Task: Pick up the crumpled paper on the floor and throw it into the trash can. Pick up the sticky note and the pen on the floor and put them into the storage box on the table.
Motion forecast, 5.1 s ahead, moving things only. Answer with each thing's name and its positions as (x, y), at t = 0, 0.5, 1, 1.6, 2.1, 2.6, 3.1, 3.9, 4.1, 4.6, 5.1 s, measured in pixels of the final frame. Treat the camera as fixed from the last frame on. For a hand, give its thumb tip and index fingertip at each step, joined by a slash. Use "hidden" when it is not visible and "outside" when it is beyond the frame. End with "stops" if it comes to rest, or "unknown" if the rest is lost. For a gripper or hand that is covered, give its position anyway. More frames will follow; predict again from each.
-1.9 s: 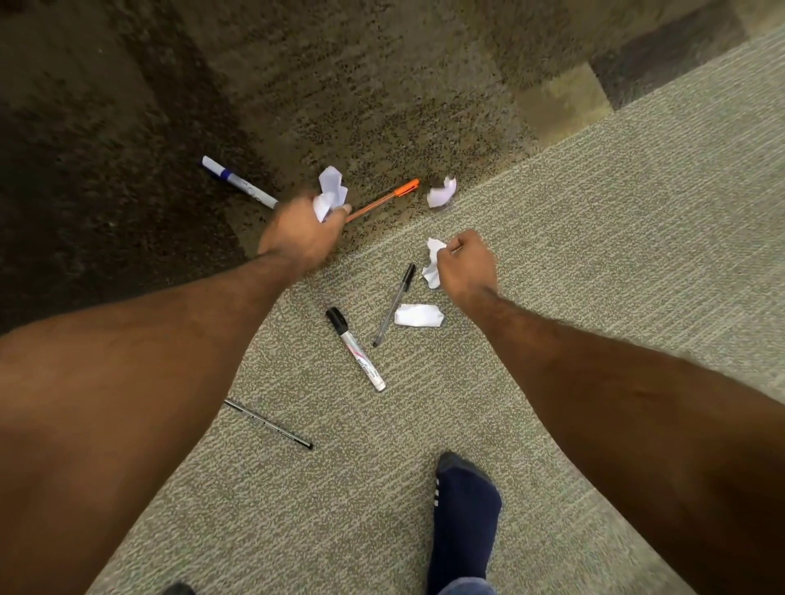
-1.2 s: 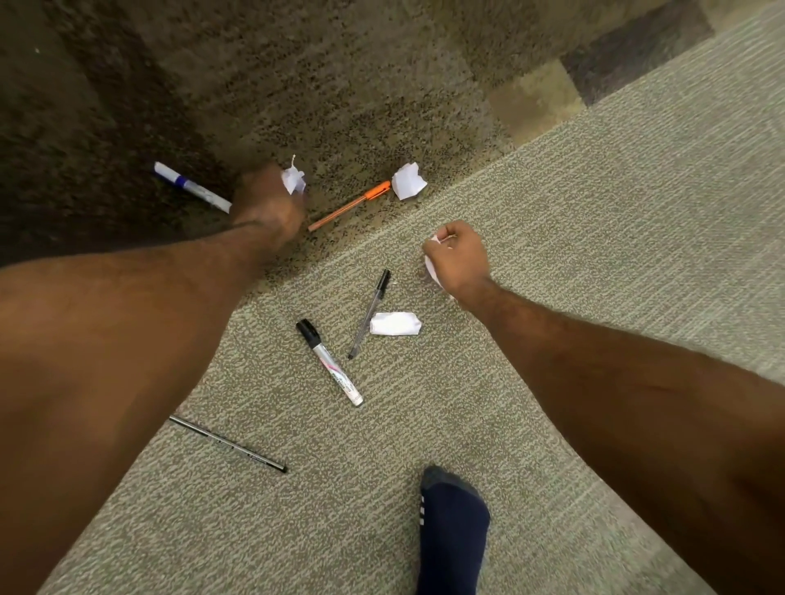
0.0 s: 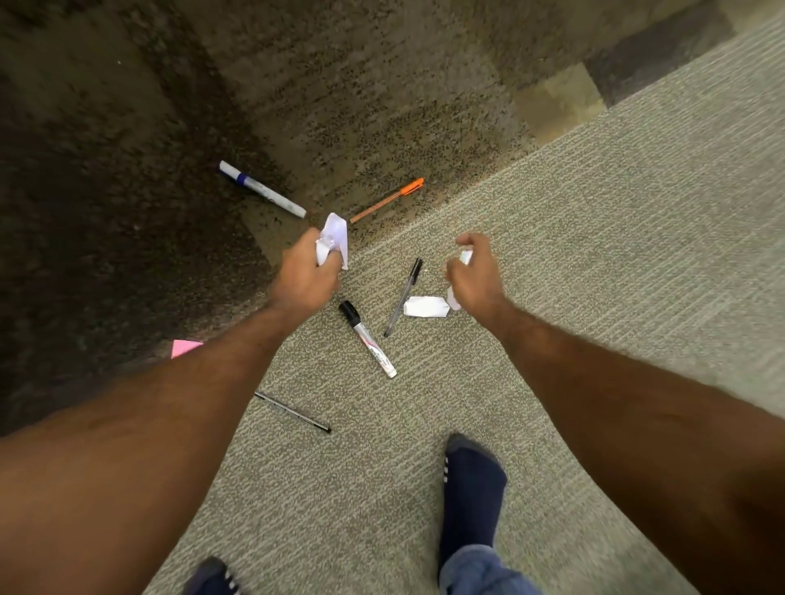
crumpled white paper: (334, 239) (313, 287) (284, 321) (171, 384) outside hidden hidden hidden hidden hidden hidden
crumpled white paper: (455, 294) (451, 329) (446, 366) (271, 442) hidden hidden hidden hidden hidden hidden hidden
white paper scrap: (426, 307) (426, 306) (420, 313) (260, 337) outside hidden hidden hidden hidden hidden hidden
orange sticky note pad: hidden (120, 448) (120, 448) (120, 448) (120, 448) (120, 448) (120, 448) (120, 448) (126, 442) (136, 438) (140, 413)
pink sticky note pad: (185, 348) (185, 348) (185, 348) (185, 348) (185, 348) (185, 348) (185, 348) (185, 348) (185, 348) (197, 370) (169, 384)
left hand: (332, 247)/(331, 256) (312, 299)/(315, 301) (284, 330)/(289, 328) (186, 404)/(183, 385) outside outside outside (128, 467)/(91, 455) (141, 460)/(84, 444) (145, 450)/(68, 437) (104, 422)/(111, 411)
right hand: (450, 259)/(454, 245) (427, 321)/(442, 303) (410, 326)/(420, 333) (234, 382)/(244, 308) outside outside outside (225, 408)/(238, 363) (208, 390)/(224, 342) (209, 380)/(213, 337) (171, 372)/(167, 365)

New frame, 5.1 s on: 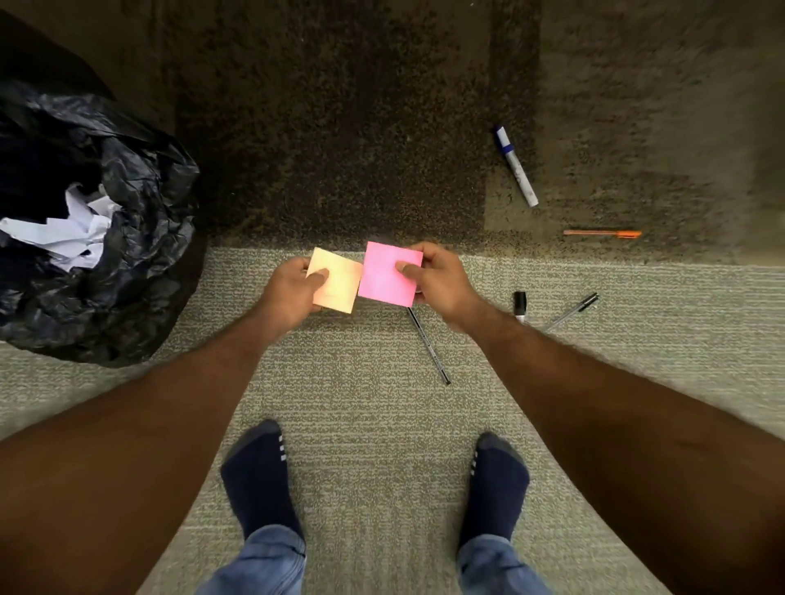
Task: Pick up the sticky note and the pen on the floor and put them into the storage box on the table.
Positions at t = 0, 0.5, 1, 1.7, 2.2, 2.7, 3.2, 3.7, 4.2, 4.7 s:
orange sticky note pad: (335, 280) (387, 256) hidden hidden hidden hidden hidden hidden hidden hidden
pink sticky note pad: (390, 274) (414, 280) (372, 274) (414, 280) (507, 270) (494, 290) (495, 276) (517, 292) (521, 281) (517, 270)
black and silver pencil: (429, 345) (429, 345) (423, 336) (426, 300) (469, 297) (453, 302) (458, 287) (477, 303) (477, 290) (473, 279)
white marker with black cap: (520, 310) (520, 310) (520, 310) (520, 310) (520, 310) (526, 332) (521, 320) (496, 299) (492, 286) (489, 274)
clear pen with black cap: (569, 313) (569, 313) (569, 313) (569, 313) (569, 313) (569, 313) (569, 313) (569, 313) (564, 317) (558, 296)
left hand: (322, 271)/(322, 266) (402, 267)/(405, 259) (359, 266)/(361, 257) (403, 268)/(413, 263) (495, 264)/(507, 270) (479, 277)/(482, 271) (480, 262)/(487, 259) (500, 279)/(515, 276) (505, 268)/(507, 261) (501, 256)/(503, 252)
right hand: (399, 267)/(400, 259) (418, 273)/(429, 260) (421, 331)/(426, 324) (430, 282)/(439, 278) (488, 278)/(482, 282) (540, 328)/(537, 323) (519, 307)/(531, 304) (512, 281)/(519, 281) (579, 310)/(581, 320) (576, 292)/(575, 293)

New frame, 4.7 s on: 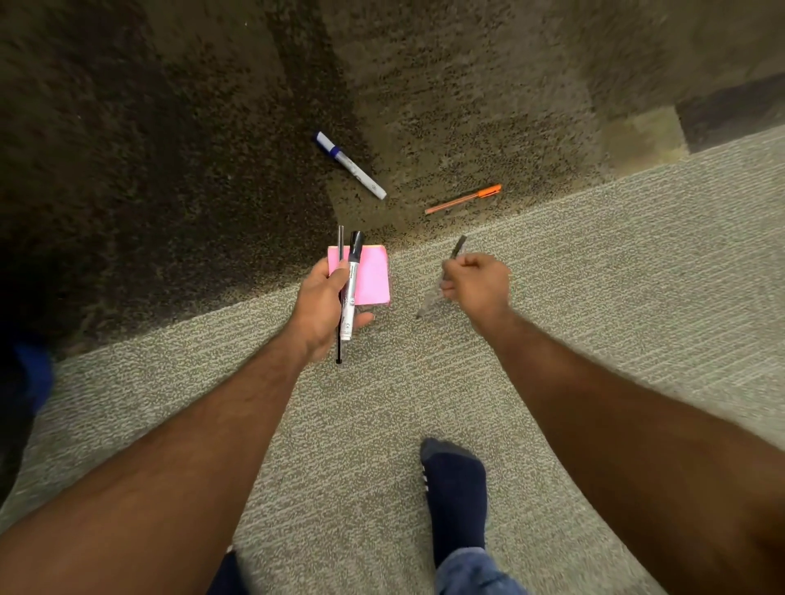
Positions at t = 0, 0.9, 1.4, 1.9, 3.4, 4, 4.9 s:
pink sticky note pad: (364, 274) outside hidden hidden hidden hidden hidden
black and silver pencil: (340, 294) outside hidden hidden hidden hidden hidden
white marker with black cap: (351, 285) outside hidden hidden hidden hidden hidden
clear pen with black cap: (443, 277) (154, 300) hidden hidden hidden hidden hidden
left hand: (346, 265)/(354, 258) outside unknown

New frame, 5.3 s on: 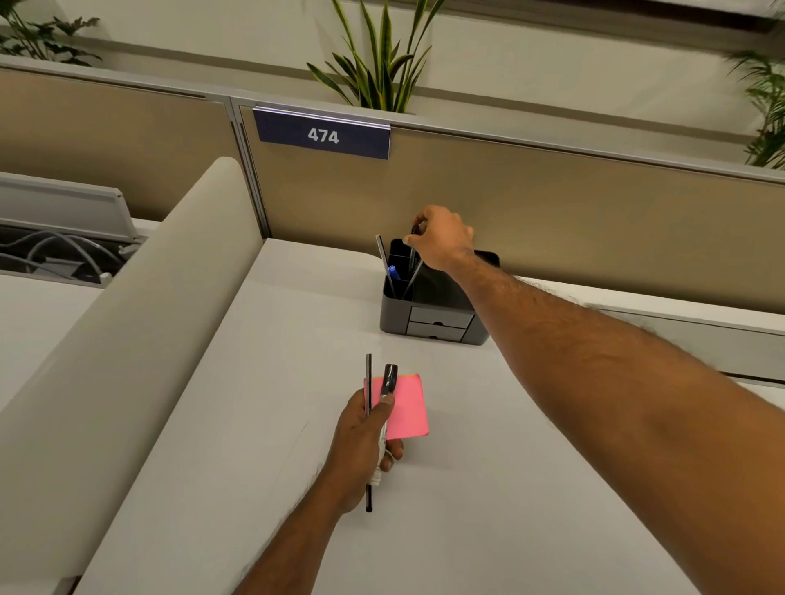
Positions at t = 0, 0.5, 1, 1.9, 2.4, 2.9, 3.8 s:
pink sticky note pad: (401, 406) (420, 398) (444, 406) (435, 398) (438, 397) (435, 389) (474, 256)
black and silver pencil: (369, 432) (387, 424) (409, 430) (406, 429) (407, 425) (400, 422) (409, 353)
white marker with black cap: (383, 424) (403, 414) (439, 398) (498, 294) (492, 298) stops
left hand: (388, 398)/(395, 394) (410, 394)/(415, 389) (433, 394)/(437, 394) (421, 398)/(430, 391) (425, 395)/(430, 386) (418, 391)/(425, 384) (433, 322)/(431, 313)
right hand: (405, 234)/(413, 225) (431, 314)/(437, 314) (454, 351)/(453, 346) (494, 273)/(500, 265) (461, 345)/(460, 355) (444, 372)/(449, 361) (482, 253)/(480, 240)

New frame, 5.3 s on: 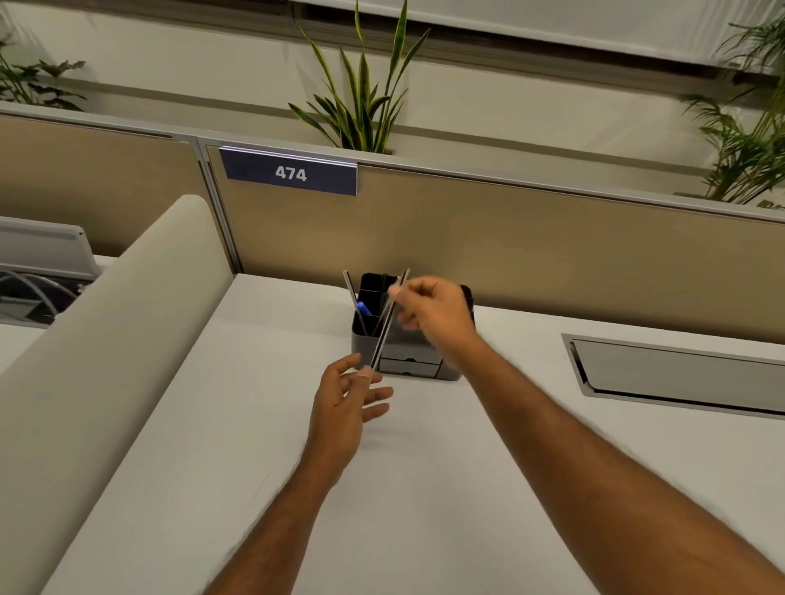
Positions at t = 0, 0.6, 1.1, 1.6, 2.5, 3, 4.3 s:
black and silver pencil: (386, 326) (390, 300) (389, 308) stops
left hand: (364, 368)/(363, 353) (338, 400)/(340, 388) (362, 450)/(350, 420) outside/(387, 541) unknown
right hand: (394, 289)/(391, 296) (393, 277)/(402, 274) (449, 405)/(456, 396) outside/(567, 559) outside unknown

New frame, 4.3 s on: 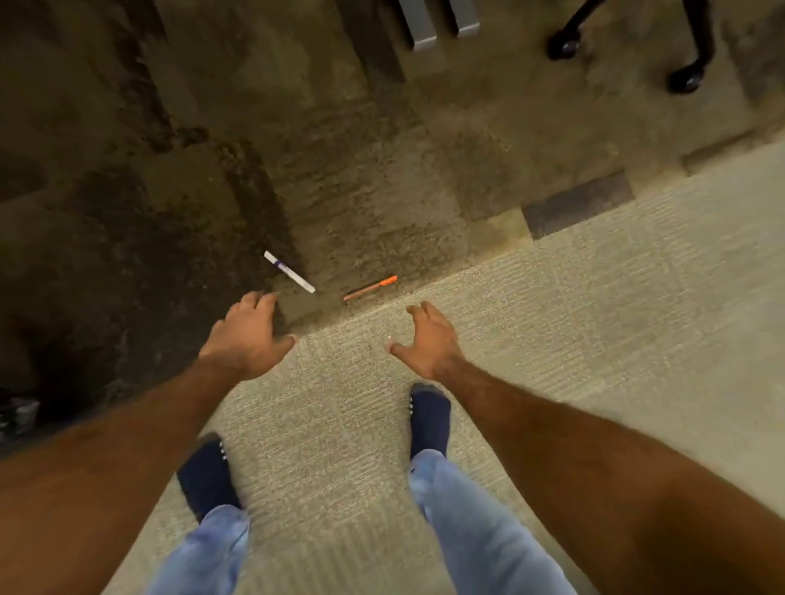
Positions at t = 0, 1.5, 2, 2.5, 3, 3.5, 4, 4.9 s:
white marker with blue band: (290, 272) (307, 274) (308, 276) outside hidden hidden hidden hidden
orange pen: (370, 288) (359, 286) (327, 284) outside hidden hidden hidden hidden
left hand: (295, 335)/(273, 291) (310, 272)/(303, 274) (310, 271)/(309, 273) outside unknown
right hand: (385, 344)/(411, 305) (357, 283)/(369, 268) (329, 277)/(334, 266) outside unknown

